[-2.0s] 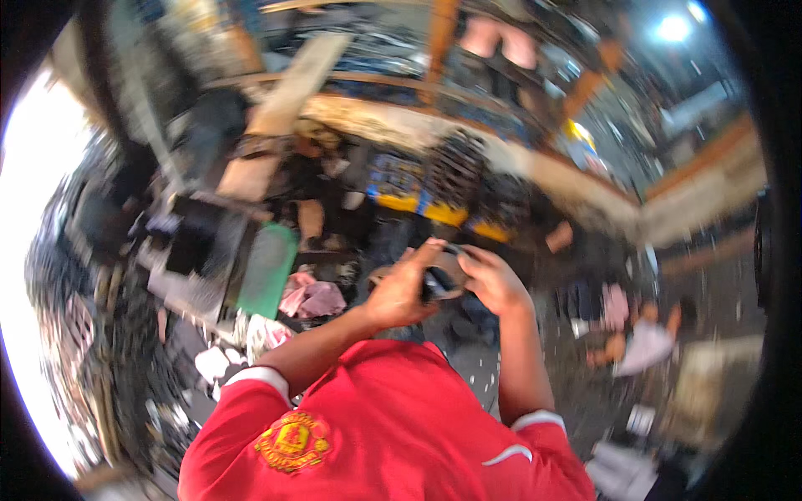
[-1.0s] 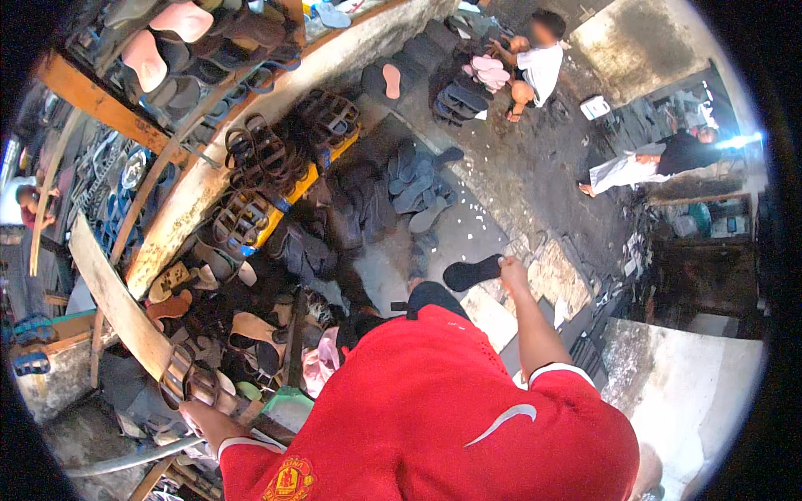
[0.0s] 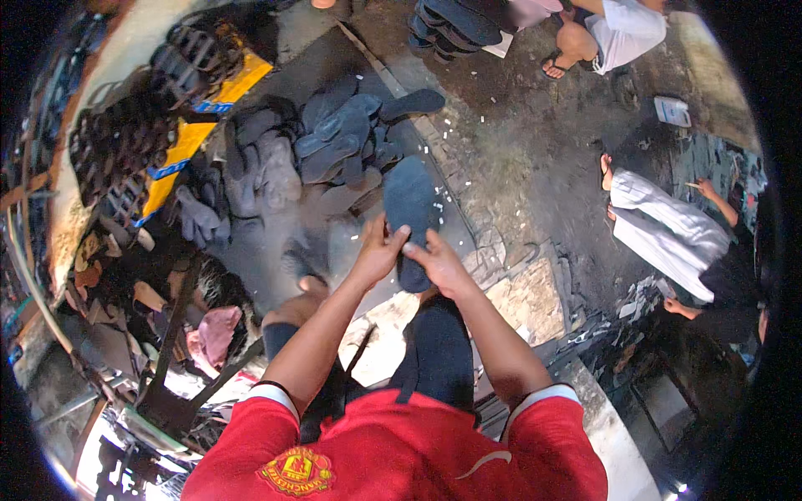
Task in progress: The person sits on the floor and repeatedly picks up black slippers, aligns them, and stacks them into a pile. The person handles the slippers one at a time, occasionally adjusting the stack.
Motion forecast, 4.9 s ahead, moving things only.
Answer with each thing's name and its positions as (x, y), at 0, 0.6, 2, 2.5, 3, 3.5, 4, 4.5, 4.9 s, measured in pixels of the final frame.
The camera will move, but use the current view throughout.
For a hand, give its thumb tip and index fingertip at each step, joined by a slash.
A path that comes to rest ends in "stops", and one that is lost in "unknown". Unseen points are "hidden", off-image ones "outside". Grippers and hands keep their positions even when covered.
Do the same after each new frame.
bunch of black slipper soles: (411, 219) (458, 129) (406, 143) (424, 133) (433, 154) (458, 171) (465, 154) (462, 137) (464, 138)
left hand: (402, 229)/(390, 213) (430, 115)/(426, 107) (323, 122)/(309, 109) (404, 151)/(398, 131) (427, 162)/(436, 143) (459, 173)/(465, 164) (462, 164)/(476, 148) (461, 150)/(465, 126) (461, 156)/(460, 129)
right hand: (405, 246)/(405, 234) (454, 136)/(453, 132) (420, 165)/(427, 146) (423, 156)/(447, 134) (429, 166)/(443, 151) (429, 169)/(436, 154) (448, 159)/(458, 145) (451, 152)/(464, 136) (446, 157)/(455, 139)

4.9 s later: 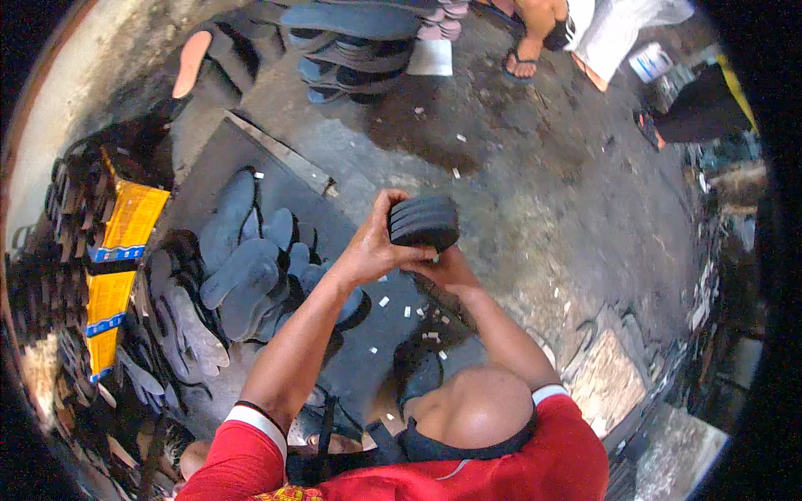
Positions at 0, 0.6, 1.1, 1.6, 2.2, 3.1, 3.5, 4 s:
bunch of black slipper soles: (424, 222) (366, 246) (346, 263) (361, 265) (424, 246) (432, 207) (452, 180) (466, 206)
bunch of black slipper soles: hidden hidden hidden hidden hidden (228, 264) (229, 207) (260, 286)
left hand: (426, 256)/(408, 208) (344, 258)/(332, 238) (323, 268)/(312, 250) (341, 263)/(338, 244) (423, 267)/(405, 200) (422, 213)/(407, 161) (231, 231)/(208, 220) (266, 325)/(243, 283)
right hand: (406, 265)/(414, 228) (401, 258)/(399, 233) (392, 265)/(390, 238) (377, 282)/(383, 246) (423, 267)/(436, 230) (443, 238)/(468, 212) (457, 216)/(485, 199) (468, 208)/(490, 196)

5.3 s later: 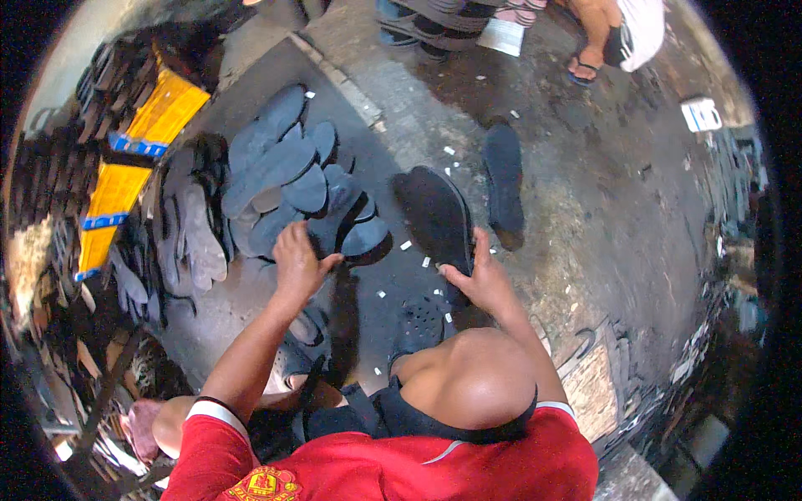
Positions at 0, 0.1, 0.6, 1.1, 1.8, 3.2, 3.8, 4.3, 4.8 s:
bunch of black slipper soles: (441, 225) (456, 221) (429, 272) (462, 286) (470, 260) (451, 216) (450, 230) (452, 156) (475, 160)
left hand: (339, 254)/(311, 221) (337, 252)/(307, 213) (433, 268)/(433, 256) (441, 293)/(465, 265) (465, 279)/(483, 238) (418, 214)/(430, 188) (424, 234)/(441, 202) (450, 156)/(439, 158) (482, 161)/(467, 162)
right hand: (441, 270)/(462, 234) (458, 265)/(486, 234) (454, 294)/(454, 262) (433, 293)/(451, 266) (432, 275)/(452, 249) (455, 249)/(477, 224) (456, 263)/(477, 238) (503, 173)/(516, 176) (515, 166)/(513, 183)

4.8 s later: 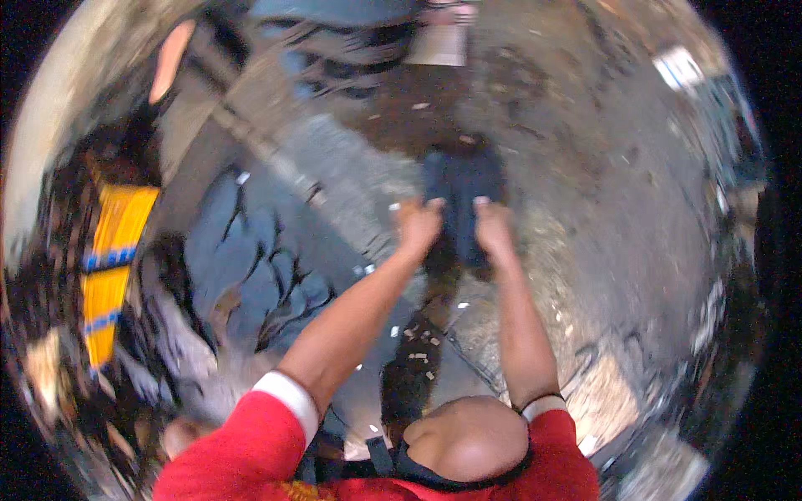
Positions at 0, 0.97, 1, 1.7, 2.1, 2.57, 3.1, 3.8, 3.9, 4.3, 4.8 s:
bunch of black slipper soles: (480, 207) (506, 201) stops
bunch of black slipper soles: (440, 207) (467, 220) stops
bunch of black slipper soles: (218, 207) (245, 203) (249, 201) (365, 235) (393, 229) (358, 257) (379, 278) (472, 330) (452, 306) (468, 325) (506, 196)
left hand: (449, 203)/(434, 205) (272, 235)/(227, 214) (271, 232)/(230, 209) (353, 289)/(329, 235) (293, 260)/(249, 226) (330, 279)/(321, 264) (349, 291)/(336, 268) (447, 339)/(469, 312) (434, 318)/(450, 288) (446, 334)/(470, 311) (471, 185)/(445, 159)
right hand: (487, 200)/(489, 216) (374, 288)/(381, 273) (376, 289)/(382, 274) (355, 257)/(372, 247) (394, 256)/(414, 237) (356, 280)/(373, 256) (373, 325)/(386, 287) (440, 334)/(464, 306) (449, 331)/(473, 303) (462, 328)/(479, 303) (553, 203)/(553, 183)

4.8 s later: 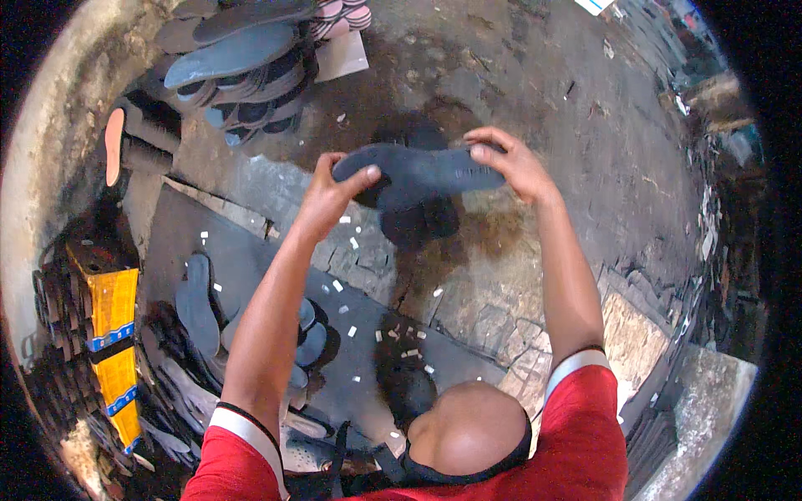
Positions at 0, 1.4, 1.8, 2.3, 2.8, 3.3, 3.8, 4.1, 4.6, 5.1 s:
bunch of black slipper soles: (417, 173) (404, 151) stops
bunch of black slipper soles: hidden (304, 237) (312, 261) (279, 348) (292, 365) (349, 334) (427, 357) (401, 340) (393, 329) (411, 287)
bunch of black slipper soles: hidden (264, 298) (229, 281) (238, 285) stops
left hand: (378, 177)/(353, 162) (259, 325)/(236, 292) (255, 318)/(215, 297) (297, 369)/(270, 345) (309, 389)/(301, 401) (341, 357)/(299, 330) (410, 364)/(412, 345) (364, 355)/(372, 333) (374, 339)/(367, 304) (424, 299)/(405, 254)
right hand: (468, 160)/(465, 141) (334, 262)/(348, 238) (342, 275)/(350, 261) (302, 360)/(292, 331) (322, 357)/(306, 326) (401, 341)/(387, 301) (422, 346)/(417, 323) (418, 350)/(425, 317) (418, 337)/(427, 305) (449, 244)/(441, 223)

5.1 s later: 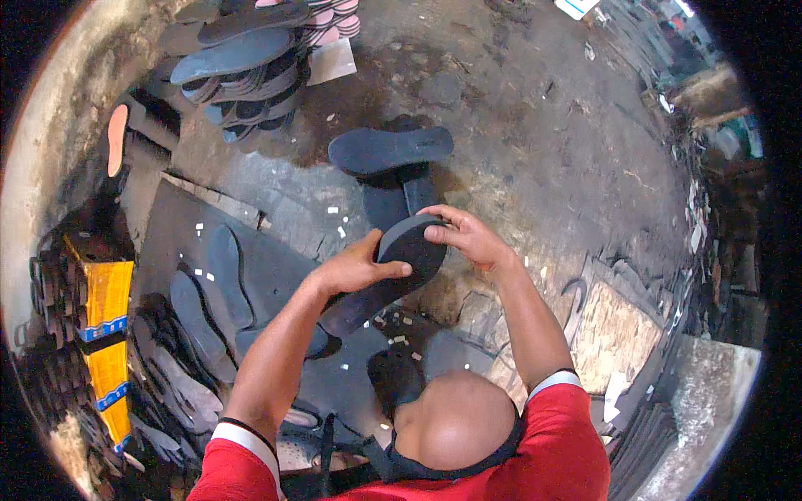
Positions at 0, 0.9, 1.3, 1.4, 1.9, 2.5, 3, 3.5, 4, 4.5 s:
bunch of black slipper soles: (395, 266) (399, 178) (380, 194) stops
bunch of black slipper soles: (231, 273) (231, 273) (228, 263) (247, 281) (296, 360) (297, 355) (312, 307) (311, 304) (426, 147) (423, 159)
bunch of black slipper soles: (195, 313) (195, 313) (195, 313) (195, 313) (190, 312) (281, 366) (282, 310) (270, 320) (264, 334) (309, 309)
left hand: (407, 277)/(389, 239) (331, 156)/(320, 155) (241, 299)/(207, 280) (251, 315)/(227, 284) (209, 358)/(172, 341) (300, 376)/(270, 385) (289, 332)/(269, 336) (283, 348)/(257, 346) (281, 358)/(252, 354) (285, 345)/(271, 324)
right hand: (430, 225)/(422, 208) (436, 125)/(437, 142) (339, 268)/(340, 247) (320, 293)/(322, 274) (306, 357)/(287, 339) (304, 357)/(300, 332) (326, 308)/(325, 279) (325, 309)/(328, 292) (421, 146)/(436, 142) (341, 293)/(331, 257)

